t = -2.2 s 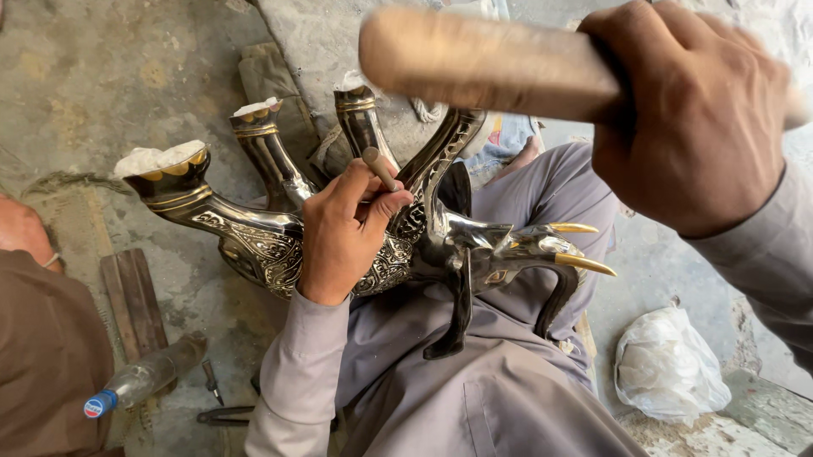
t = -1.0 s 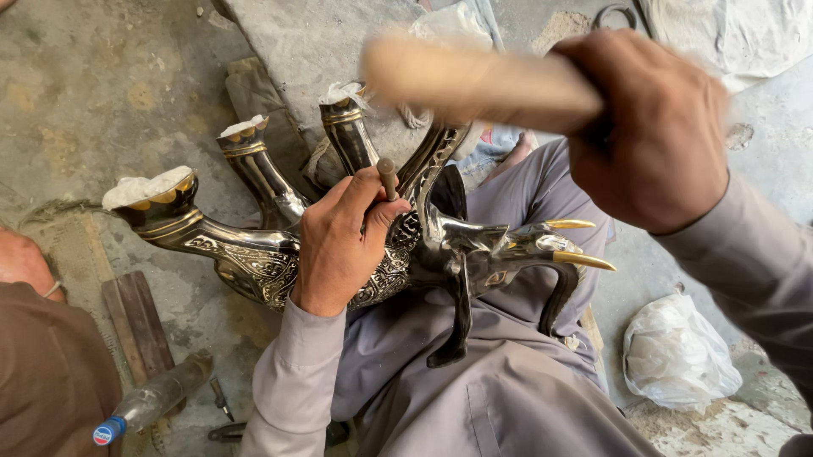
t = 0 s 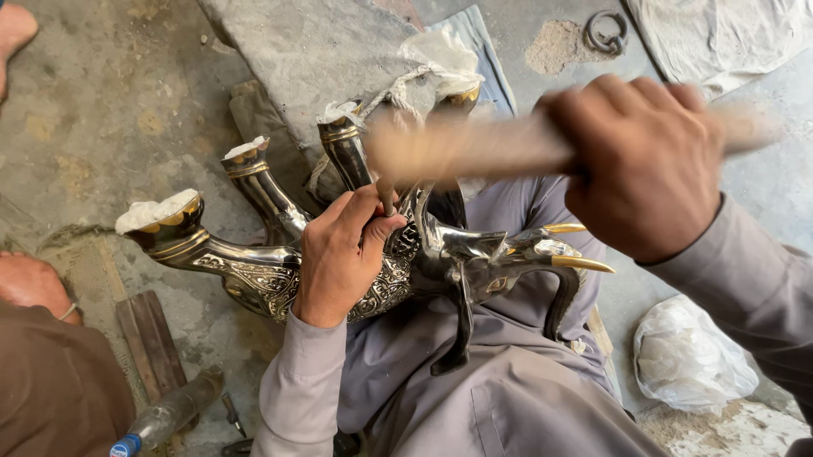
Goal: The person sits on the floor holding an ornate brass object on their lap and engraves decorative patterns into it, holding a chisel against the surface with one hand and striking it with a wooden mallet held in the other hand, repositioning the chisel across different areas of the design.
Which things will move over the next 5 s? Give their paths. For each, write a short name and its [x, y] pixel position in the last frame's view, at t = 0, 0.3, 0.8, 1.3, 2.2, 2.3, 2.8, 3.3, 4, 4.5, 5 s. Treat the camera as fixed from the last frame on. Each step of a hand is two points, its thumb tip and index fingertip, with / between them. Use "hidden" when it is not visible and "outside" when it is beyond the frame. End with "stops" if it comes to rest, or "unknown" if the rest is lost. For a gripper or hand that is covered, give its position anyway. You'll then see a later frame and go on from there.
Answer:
engraved brass elephant statue: [384, 273] [384, 273] [375, 270] [372, 269] [373, 239] [372, 239] [341, 284] stops
small metal chisel: [386, 199] [401, 208] [354, 247] [307, 287] [354, 275] [371, 269] [387, 255] hidden hidden hidden hidden
flat wooden mallet: [565, 142] [589, 149] [651, 200] [623, 214] [633, 203] [635, 201] [588, 153] [540, 194] [576, 194] [582, 196] [545, 222]
left hand: [404, 213]/[387, 191] [405, 219]/[397, 191] [397, 200]/[349, 192] [327, 286]/[317, 278] [385, 266]/[345, 259] [393, 260]/[359, 252] [408, 248]/[384, 241] [395, 243]/[379, 235] [395, 249]/[379, 233] stops
right hand: [560, 134]/[555, 108] [576, 140]/[570, 116] [611, 236]/[625, 206] [593, 245]/[597, 224] [602, 235]/[606, 212] [603, 230]/[605, 211] [620, 174]/[616, 117] [544, 184]/[503, 160] [546, 185]/[515, 164] [563, 176]/[524, 166] [549, 191]/[534, 165]

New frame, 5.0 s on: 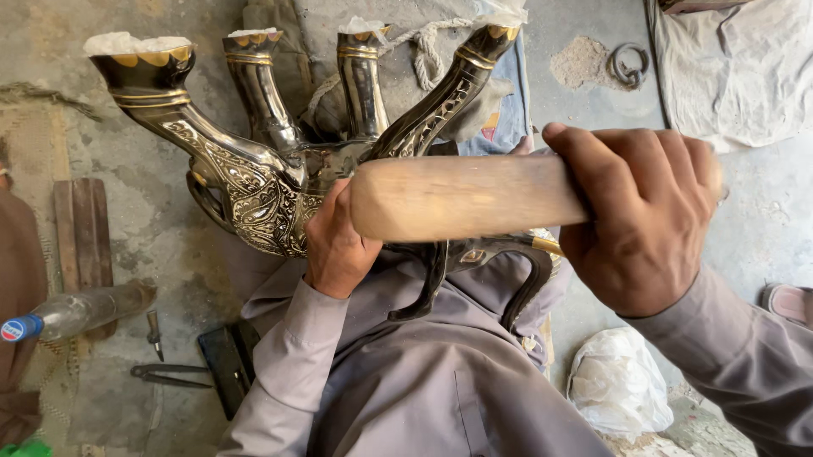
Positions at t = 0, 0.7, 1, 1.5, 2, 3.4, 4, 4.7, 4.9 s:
small metal chisel: hidden hidden [375, 208] hidden hidden [360, 180] hidden hidden hidden
flat wooden mallet: [540, 193] [553, 196] [552, 197] [535, 197] [573, 183] [578, 162] [583, 151] [582, 159] [585, 160]
left hand: [378, 203]/[362, 176] [376, 207]/[366, 173] [383, 200]/[379, 183] [372, 205]/[369, 180] [375, 196]/[372, 178] [379, 182]/[362, 162] [369, 184]/[360, 164] [369, 189]/[370, 177] [367, 190]/[365, 167]
right hand: [552, 164]/[547, 130] [586, 173]/[593, 106] [564, 170]/[566, 139] [544, 172]/[557, 156] [559, 168]/[562, 149] [596, 152]/[581, 118] [548, 137]/[536, 111] [554, 145]/[542, 114] [538, 140]/[552, 112]

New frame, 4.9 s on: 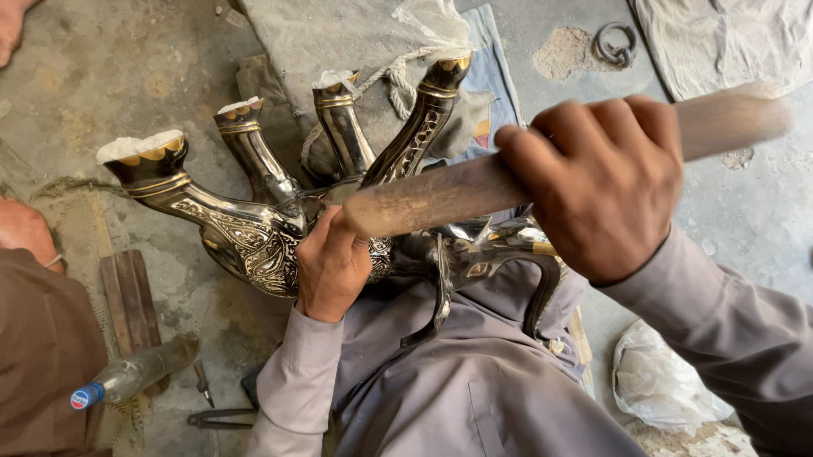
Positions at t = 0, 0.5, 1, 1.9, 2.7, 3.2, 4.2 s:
small metal chisel: hidden [366, 217] [369, 192] hidden hidden hidden hidden
flat wooden mallet: [559, 165] [564, 159] [517, 141] [513, 141] [424, 161] [512, 109] [481, 131]
left hand: [370, 220]/[362, 201] [375, 217]/[371, 206] [384, 198]/[368, 176] [376, 226]/[352, 226] [380, 220]/[362, 226] stops
right hand: [511, 153]/[516, 127] [541, 146]/[524, 132] [518, 151]/[519, 120] [464, 126]/[462, 95] [415, 155]/[419, 123] [419, 152]/[424, 119] [439, 126]/[475, 108]

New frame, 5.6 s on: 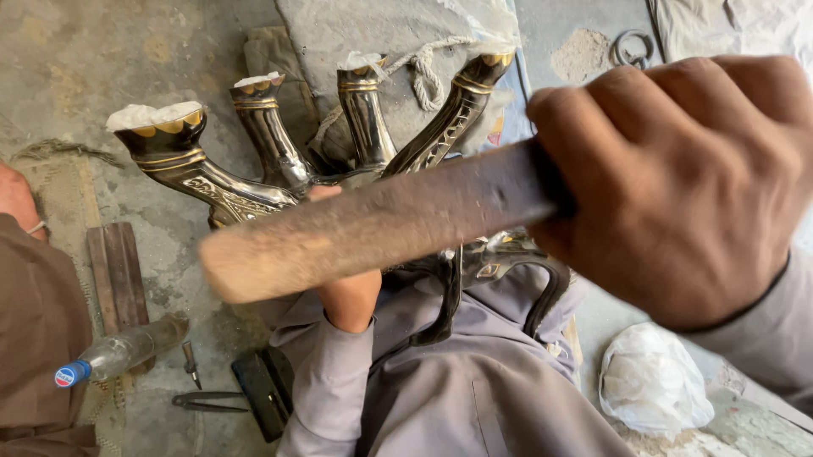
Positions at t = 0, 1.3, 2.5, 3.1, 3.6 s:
flat wooden mallet: [495, 190] [361, 182] [396, 153] [457, 163] [514, 162]
left hand: [378, 216]/[349, 199] [352, 207]/[343, 199] [385, 199]/[367, 188] [387, 196]/[373, 184] [320, 214]/[287, 201]
right hand: [500, 176]/[548, 131] [479, 205]/[479, 161] [494, 192]/[506, 146] [508, 171]/[518, 139] [548, 226]/[581, 190]

